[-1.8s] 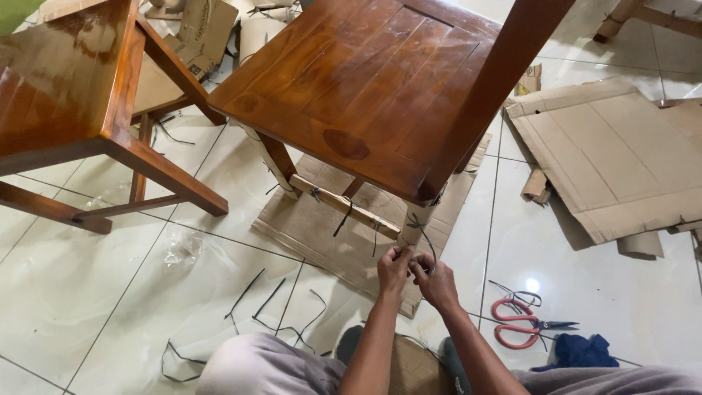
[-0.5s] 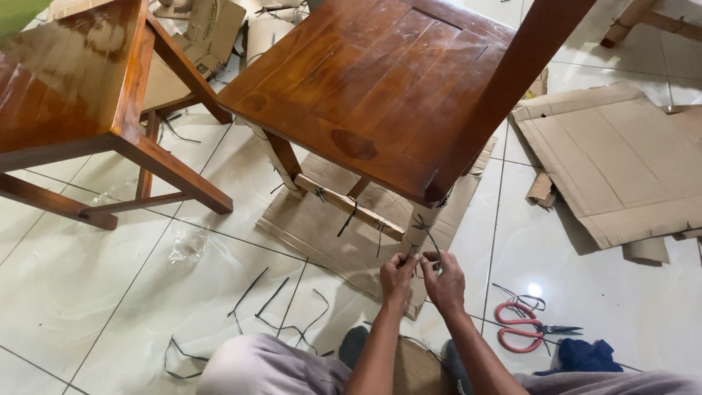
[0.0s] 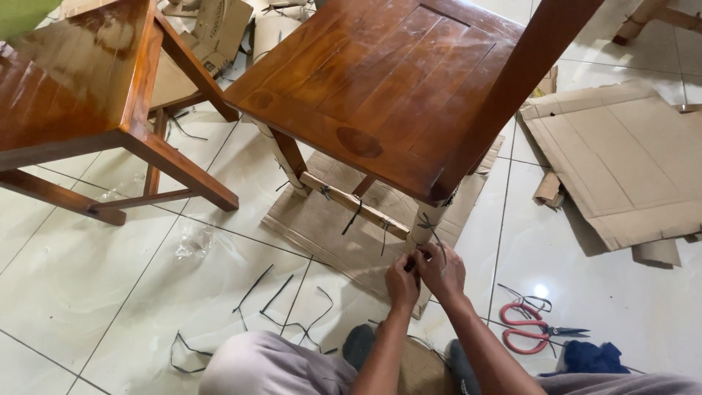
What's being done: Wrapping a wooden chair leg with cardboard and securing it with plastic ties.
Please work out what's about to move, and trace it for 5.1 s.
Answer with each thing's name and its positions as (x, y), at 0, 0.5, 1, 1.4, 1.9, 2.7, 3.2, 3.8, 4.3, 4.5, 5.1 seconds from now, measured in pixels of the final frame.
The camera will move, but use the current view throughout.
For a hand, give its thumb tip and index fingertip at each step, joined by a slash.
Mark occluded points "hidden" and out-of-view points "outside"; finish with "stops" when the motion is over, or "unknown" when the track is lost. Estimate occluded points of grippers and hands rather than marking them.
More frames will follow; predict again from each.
left hand: (414, 259)/(419, 259) (419, 269)/(417, 262) (415, 259)/(414, 261) (413, 247)/(417, 250) (416, 247)/(417, 251) (414, 252)/(417, 257) (412, 250)/(414, 256) (416, 252)/(414, 253) (402, 246)/(405, 246) (399, 243)/(403, 243) (401, 237)/(400, 234)
right hand: (417, 253)/(419, 254) (419, 253)/(418, 252) (422, 255)/(417, 250) (421, 254)/(419, 251) (418, 258)/(417, 257) (422, 254)/(419, 253) (418, 259)/(416, 257) (420, 259)/(421, 256) (424, 258)/(424, 255) (431, 253)/(430, 252) (429, 264)/(425, 259)

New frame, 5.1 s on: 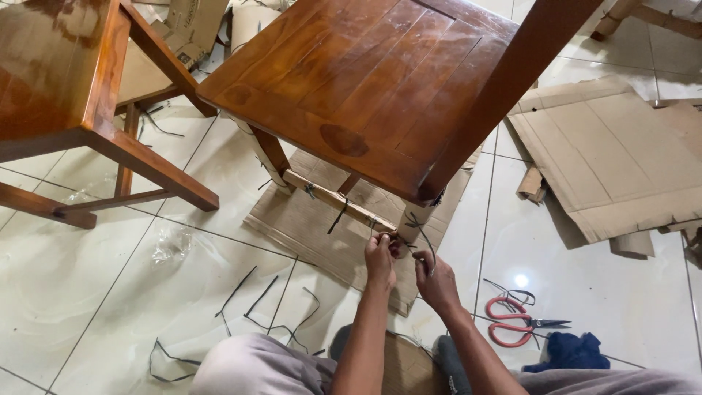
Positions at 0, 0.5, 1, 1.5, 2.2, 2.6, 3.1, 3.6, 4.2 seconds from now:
black plastic tie: (280, 326) (280, 326) (280, 326) (280, 326) (280, 326) (280, 326) (280, 326) (276, 317) (272, 310)
left hand: (388, 236)/(388, 233) (388, 229)/(393, 228) (393, 229)/(390, 225) (396, 226)/(394, 226) (369, 271)/(367, 264) (324, 297)/(325, 292) (299, 338)/(299, 340) (299, 327)/(291, 333) (300, 326)/(295, 329)
right hand: (418, 263)/(413, 258) (417, 264)/(409, 261) (421, 264)/(413, 261) (416, 268)/(407, 265) (400, 309)/(394, 305) (375, 314)/(370, 311) (361, 318)/(357, 317) stops

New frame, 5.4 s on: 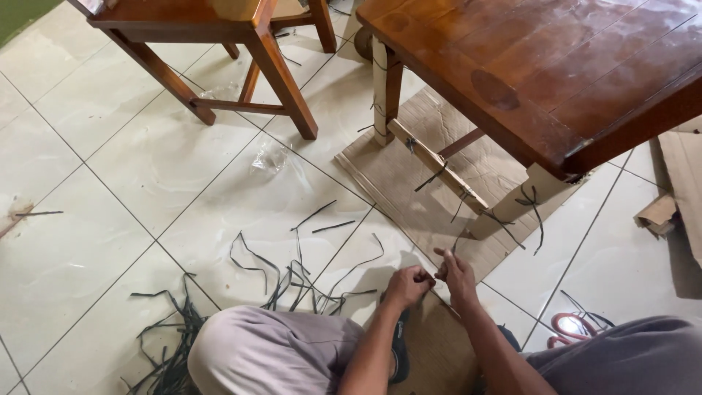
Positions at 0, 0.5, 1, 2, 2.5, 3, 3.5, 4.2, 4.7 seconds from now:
black plastic tie: (437, 274) (484, 252) (497, 237) (479, 237) (476, 237) (476, 236) (472, 239) (476, 246) (474, 248)
left hand: (433, 284)/(427, 283) (462, 273)/(458, 265) (485, 242)/(479, 221) (461, 237)/(467, 216) (460, 227)/(460, 217) (460, 236)/(466, 224) (460, 232)/(460, 234) (454, 251)/(458, 249) (467, 251)/(472, 249)
right hand: (448, 251)/(435, 250) (507, 272)/(495, 273) (518, 242)/(518, 245) (481, 237)/(479, 236) (483, 239)/(479, 241) (482, 238)/(477, 234) (482, 237)/(474, 240) (500, 250)/(498, 248) (481, 255)/(475, 252)

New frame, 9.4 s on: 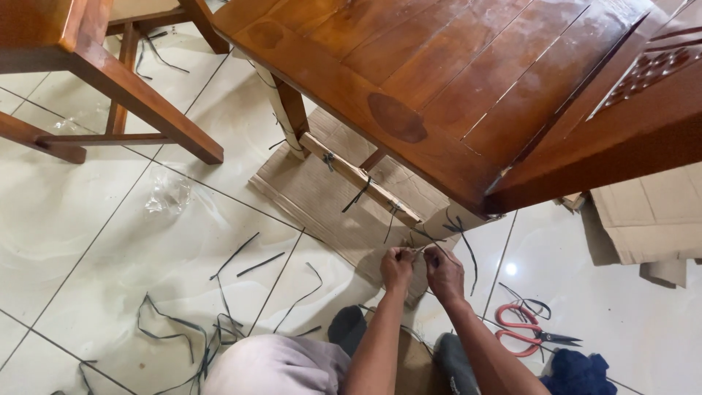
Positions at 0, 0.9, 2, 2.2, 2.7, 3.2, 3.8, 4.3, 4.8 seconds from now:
left hand: (406, 250)/(408, 253) (416, 245)/(415, 248) (402, 243)/(404, 246) (400, 242)/(401, 243) (404, 249)/(406, 252) (419, 256)/(417, 258) (417, 260)/(417, 258) (411, 257)/(413, 254) (410, 256)/(412, 253)
right hand: (426, 256)/(425, 255) (433, 243)/(434, 249) (421, 266)/(420, 267) (427, 254)/(426, 257) (421, 254)/(421, 257) (413, 257)/(412, 261) (415, 250)/(416, 253) stops

